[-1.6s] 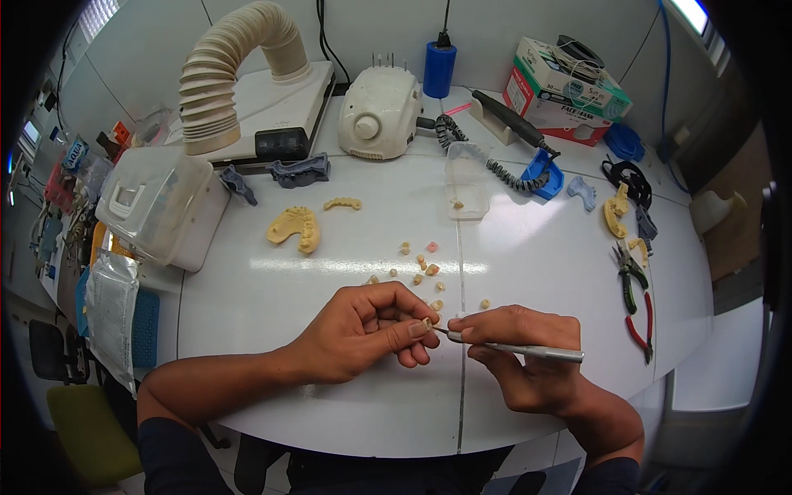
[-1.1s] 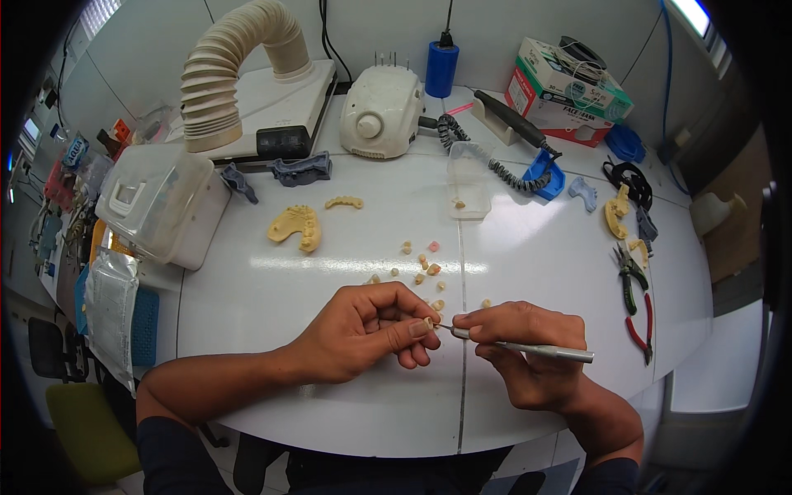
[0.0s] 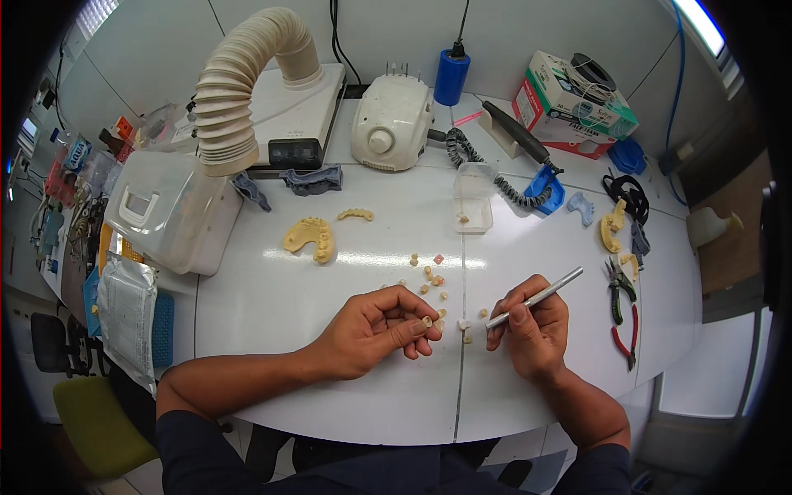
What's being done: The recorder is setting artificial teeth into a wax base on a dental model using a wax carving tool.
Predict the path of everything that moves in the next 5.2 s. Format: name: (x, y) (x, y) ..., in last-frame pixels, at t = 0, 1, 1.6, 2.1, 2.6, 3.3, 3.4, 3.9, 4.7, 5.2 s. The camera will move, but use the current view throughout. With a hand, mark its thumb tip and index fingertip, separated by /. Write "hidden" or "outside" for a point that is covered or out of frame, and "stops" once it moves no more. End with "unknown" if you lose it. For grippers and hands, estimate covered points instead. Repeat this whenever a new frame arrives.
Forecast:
silver craft knife: (530, 301) (500, 291) (513, 345) (502, 358) (502, 362) (500, 363) (503, 360) (522, 334) (518, 339) (511, 334)
small artificial tooth: (427, 322) (412, 282) (424, 311) (427, 317) (428, 319) (427, 319) (427, 319) (426, 320) (431, 326) (432, 329)
left hand: (420, 324)/(431, 318) (409, 292)/(413, 277) (418, 319)/(422, 303) (418, 322)/(424, 311) (420, 324)/(429, 311) (419, 325)/(427, 310) (419, 326)/(427, 312) (421, 328)/(427, 313) (427, 342)/(432, 319) (425, 343)/(431, 323)
right hand: (517, 305)/(509, 308) (487, 294)/(479, 289) (485, 341)/(482, 326) (466, 350)/(463, 334) (464, 349)/(459, 335) (464, 349)/(458, 337) (464, 348)/(458, 336) (488, 333)/(483, 321) (478, 338)/(480, 324) (484, 325)/(479, 309)

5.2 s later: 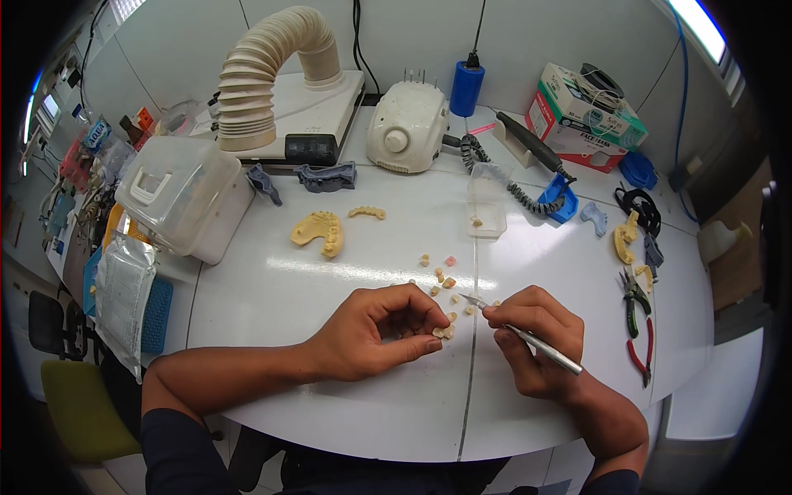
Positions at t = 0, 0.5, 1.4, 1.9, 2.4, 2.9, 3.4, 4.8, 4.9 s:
silver craft knife: (525, 335) (537, 297) (498, 281) (523, 284) stops
small artificial tooth: (439, 333) (437, 322) (417, 318) (413, 321) (412, 320) (414, 320) (430, 314) (455, 349) (456, 354)
yellow half-arch dental model with white base: (631, 225) (631, 225) (631, 225) (631, 225) (631, 225) (631, 227) (654, 209) (484, 366) (479, 367)
left hand: (431, 348)/(439, 327) (436, 339)/(437, 316) (418, 334)/(411, 309) (414, 334)/(407, 309) (414, 335)/(406, 309) (415, 332)/(406, 309) (424, 324)/(426, 303) (445, 361)/(460, 343) (449, 368)/(465, 350)
right hand: (495, 329)/(490, 310) (515, 290)/(513, 280) (516, 294)/(490, 259) (666, 246)/(662, 236) (643, 244)/(641, 229) (630, 242)/(630, 227) (658, 214)/(651, 208) (495, 361)/(482, 349) (491, 360)/(482, 352)

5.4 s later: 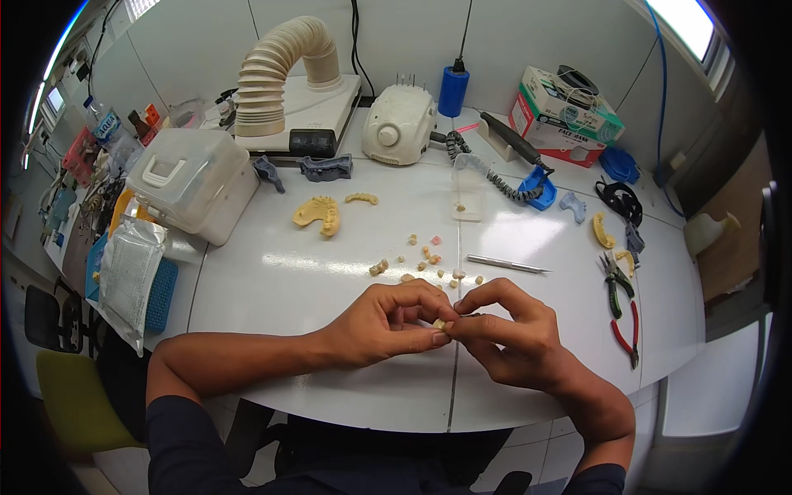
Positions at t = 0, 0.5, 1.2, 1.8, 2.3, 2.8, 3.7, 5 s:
yellow half-arch dental model with white base: (450, 324) (445, 325) (449, 323) (438, 324) (426, 317) stops
left hand: (440, 341)/(455, 322) (441, 344)/(451, 316) (444, 357)/(463, 290) (444, 376)/(454, 292) (449, 366)/(448, 278) stops

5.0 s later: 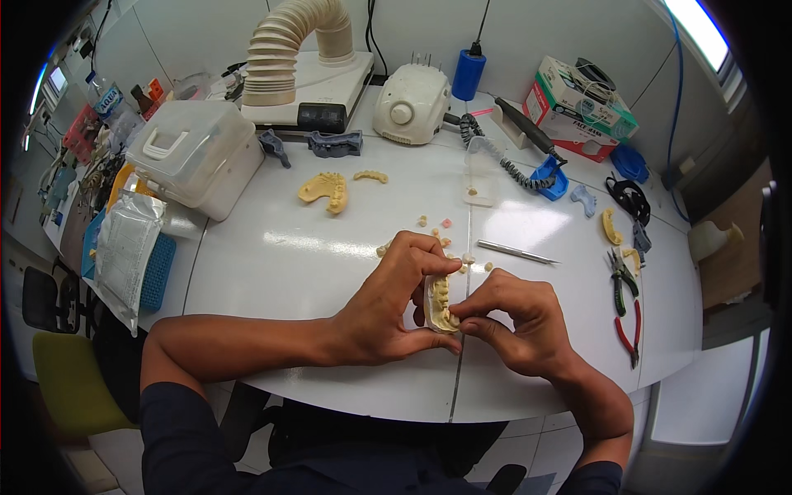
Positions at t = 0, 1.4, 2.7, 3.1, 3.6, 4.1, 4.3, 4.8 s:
small artificial tooth: (454, 321) (453, 322) (438, 266) stops
yellow half-arch dental model with white base: (439, 303) (441, 304) (414, 248) (415, 252) (421, 257) stops
left hand: (453, 351)/(460, 264) (453, 351)/(462, 264) (426, 289)/(417, 209) (419, 289)/(422, 215) (423, 293)/(427, 223) (425, 292)/(427, 222) (425, 293)/(427, 223) (425, 293)/(432, 228)
right hand: (466, 327)/(458, 313) (462, 331)/(462, 318) (440, 279)/(439, 254) (441, 282)/(441, 262) stops

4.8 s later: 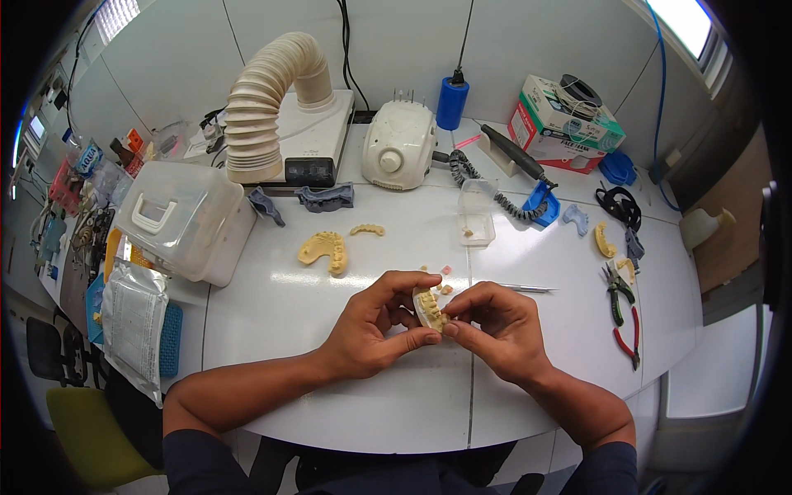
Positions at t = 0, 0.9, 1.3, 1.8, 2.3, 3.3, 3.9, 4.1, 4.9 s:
left hand: (434, 341)/(434, 280) (434, 337)/(439, 274) (436, 333)/(437, 270) (436, 335)/(438, 273) (437, 336)/(438, 276) (435, 337)/(437, 277) (431, 340)/(426, 289) (431, 340)/(423, 302) (433, 341)/(425, 280)

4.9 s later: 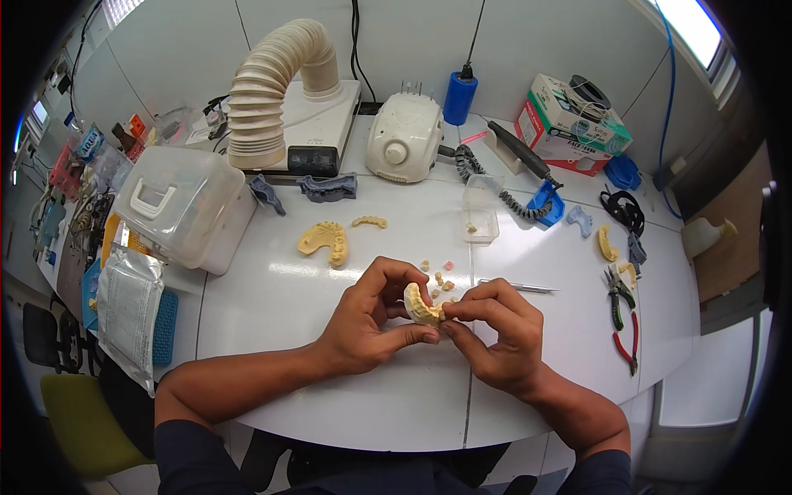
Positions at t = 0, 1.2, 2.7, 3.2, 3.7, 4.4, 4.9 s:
yellow half-arch dental model with white base: (421, 307) (433, 301) (434, 307) stops
left hand: (432, 338)/(426, 275) (429, 313)/(438, 258) (431, 333)/(439, 271) stops
right hand: (448, 326)/(450, 308) (459, 314)/(444, 303) (451, 329)/(451, 310) (453, 326)/(452, 313) (462, 313)/(456, 303) (456, 321)/(452, 308) (457, 321)/(454, 310)

